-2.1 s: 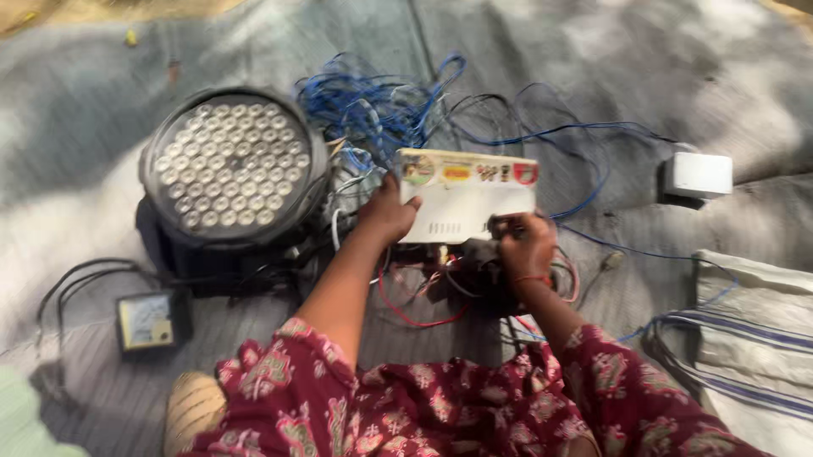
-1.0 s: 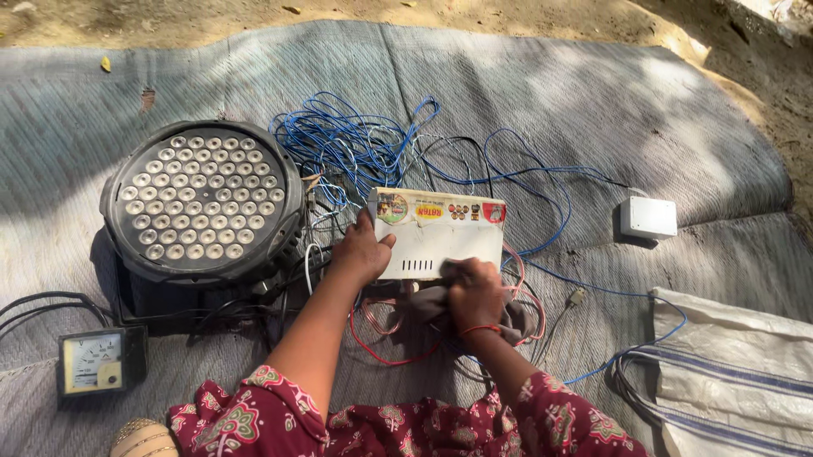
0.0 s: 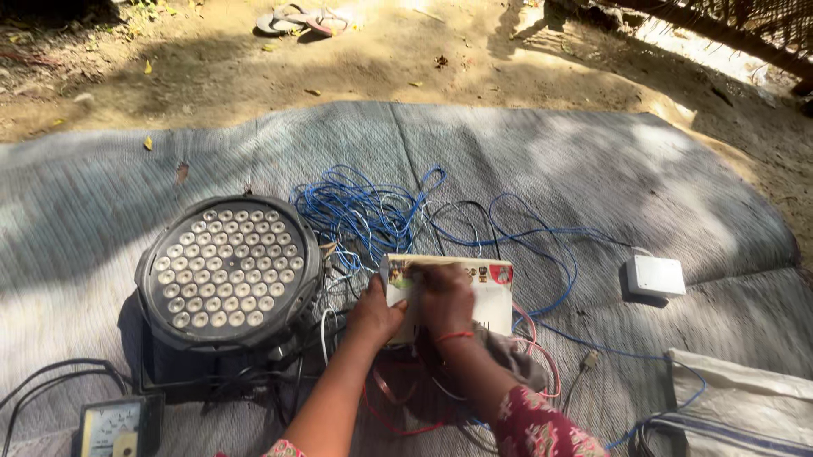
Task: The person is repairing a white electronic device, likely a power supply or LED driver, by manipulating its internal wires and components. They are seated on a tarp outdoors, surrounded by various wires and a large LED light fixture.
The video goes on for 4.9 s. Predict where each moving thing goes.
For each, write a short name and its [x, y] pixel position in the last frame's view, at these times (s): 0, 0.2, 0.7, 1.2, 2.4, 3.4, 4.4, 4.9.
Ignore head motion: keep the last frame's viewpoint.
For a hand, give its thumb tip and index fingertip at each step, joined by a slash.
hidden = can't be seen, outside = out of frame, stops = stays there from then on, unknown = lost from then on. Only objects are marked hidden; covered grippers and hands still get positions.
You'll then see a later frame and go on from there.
white set-top box with colorful label: [447, 300] [446, 299] [444, 303] [447, 306] [454, 305] [476, 296] stops
dark brown cloth: [489, 352] [457, 345] [461, 347] [462, 351] [498, 368] [482, 369] [465, 381] [471, 385]
left hand: [402, 303]/[378, 276] [403, 305]/[378, 278] [408, 311]/[379, 282] [409, 313]/[376, 282] [446, 319]/[434, 281] [452, 318]/[446, 281] [448, 293]/[450, 280] [452, 304]/[449, 280]
right hand: [420, 274]/[417, 268] [411, 268]/[412, 265] [450, 265]/[454, 260] [437, 271]/[436, 265] [513, 272]/[512, 264] [465, 285]/[469, 281] [450, 297]/[452, 286] [459, 296]/[458, 285]

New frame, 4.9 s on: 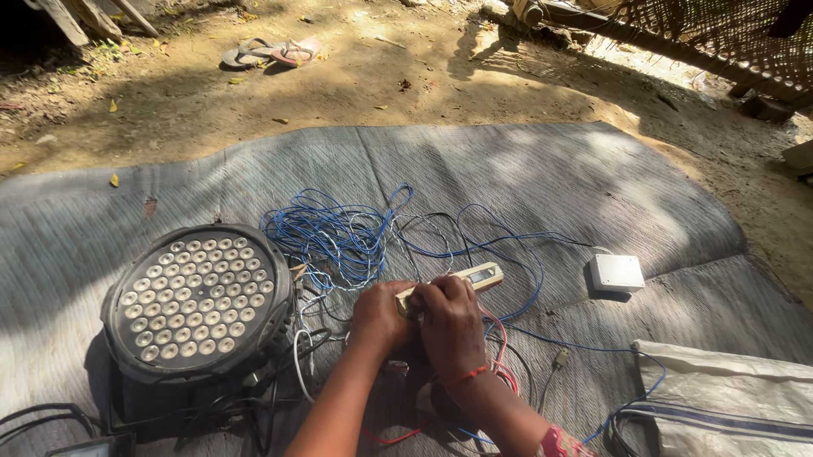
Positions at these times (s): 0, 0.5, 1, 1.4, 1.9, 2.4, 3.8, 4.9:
dark brown cloth: [440, 387] [454, 384] [453, 387] [451, 387] [453, 383] [455, 381] [464, 375] [462, 379]
left hand: [420, 309]/[417, 286] [420, 318]/[418, 291] [422, 314]/[415, 287] [421, 318]/[414, 287] [422, 319]/[412, 285] [418, 315]/[416, 285] [436, 321]/[424, 266] [425, 322]/[421, 285]
right hand: [423, 301]/[421, 290] [425, 307]/[414, 288] [424, 311]/[414, 299] [436, 299]/[432, 288] [446, 293]/[440, 286] [440, 292]/[435, 287] [441, 282]/[443, 279] [445, 291]/[435, 288]

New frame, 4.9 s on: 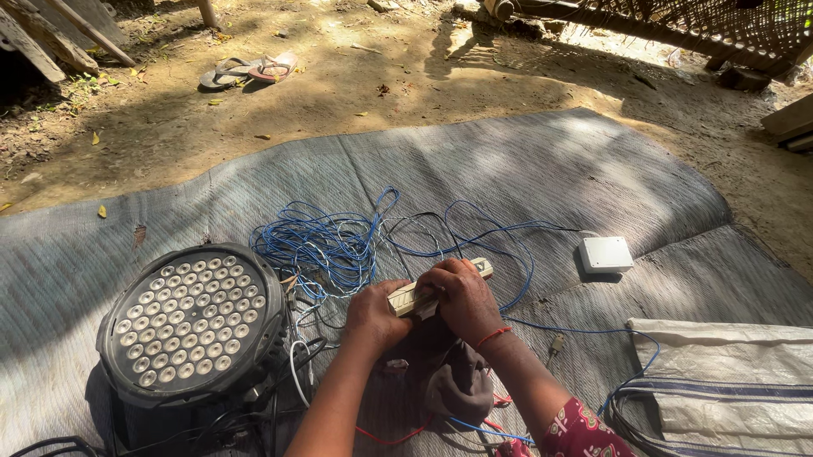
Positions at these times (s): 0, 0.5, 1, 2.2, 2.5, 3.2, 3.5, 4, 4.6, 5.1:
right hand: [429, 288]/[419, 286] [426, 283]/[425, 278] [423, 284]/[435, 276] [425, 288]/[422, 279] [425, 289]/[423, 283] [425, 292]/[420, 288] [429, 284]/[427, 280] [426, 290]/[422, 284] [428, 295]/[418, 293] [423, 306]/[418, 299]

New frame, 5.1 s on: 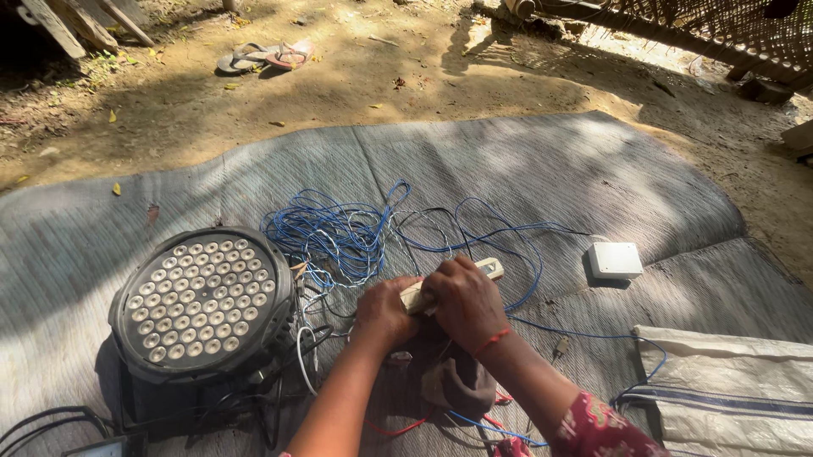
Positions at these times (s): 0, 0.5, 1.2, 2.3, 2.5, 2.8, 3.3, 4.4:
right hand: [435, 300]/[431, 293] [449, 278]/[445, 273] [428, 304]/[421, 298] [427, 296]/[421, 291] [433, 303]/[426, 302] [426, 290]/[417, 283] [420, 298]/[414, 290] [424, 302]/[415, 302]

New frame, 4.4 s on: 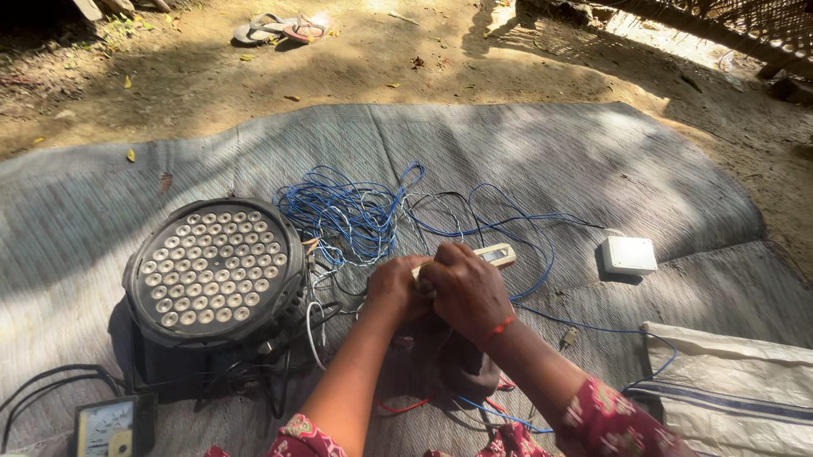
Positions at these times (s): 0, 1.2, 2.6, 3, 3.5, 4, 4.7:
white set-top box with colorful label: [460, 274] [457, 270] [461, 268] [466, 267] [457, 268] [423, 278] [422, 283]
dark brown cloth: [464, 355] [459, 350] [468, 346] [471, 342] [461, 338] [461, 342] [461, 346]
left hand: [431, 293]/[432, 262] [432, 287]/[429, 260] [438, 288]/[434, 258] [440, 290]/[437, 253] [438, 291]/[435, 251] [405, 301]/[401, 257] [425, 294]/[420, 271]
right hand: [438, 283]/[430, 282] [443, 274]/[436, 268] [459, 260]/[465, 254] [463, 259]/[468, 256] [484, 251]/[490, 246] [465, 263]/[470, 260] [461, 268]/[466, 267]

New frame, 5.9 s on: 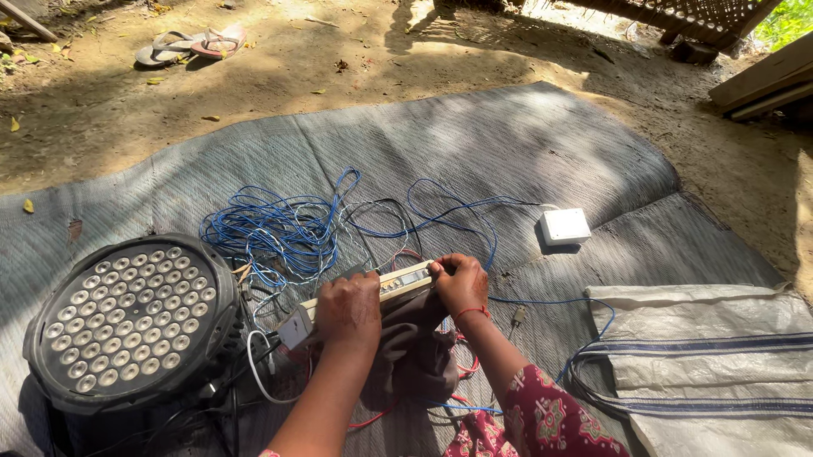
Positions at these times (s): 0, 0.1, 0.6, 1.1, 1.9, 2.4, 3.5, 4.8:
white set-top box with colorful label: [373, 297] [374, 295] [375, 298] [374, 298] [374, 298] [371, 298] [375, 302] [375, 275]
dark brown cloth: [418, 348] [420, 347] [420, 349] [418, 350] [417, 350] [414, 353] [420, 355] [413, 305]
left hand: [363, 285]/[366, 285] [365, 289]/[367, 287] [365, 299]/[365, 296] [364, 294]/[365, 294] [364, 296]/[364, 295] [363, 299]/[362, 295] [366, 298]/[367, 299] [379, 307]/[350, 272]
right hand: [433, 263]/[439, 264] [434, 261]/[440, 261] [438, 263]/[443, 263] [435, 271]/[440, 269] [434, 271]/[438, 271] [419, 276]/[423, 273] [429, 276]/[436, 275] [404, 223]/[408, 221]

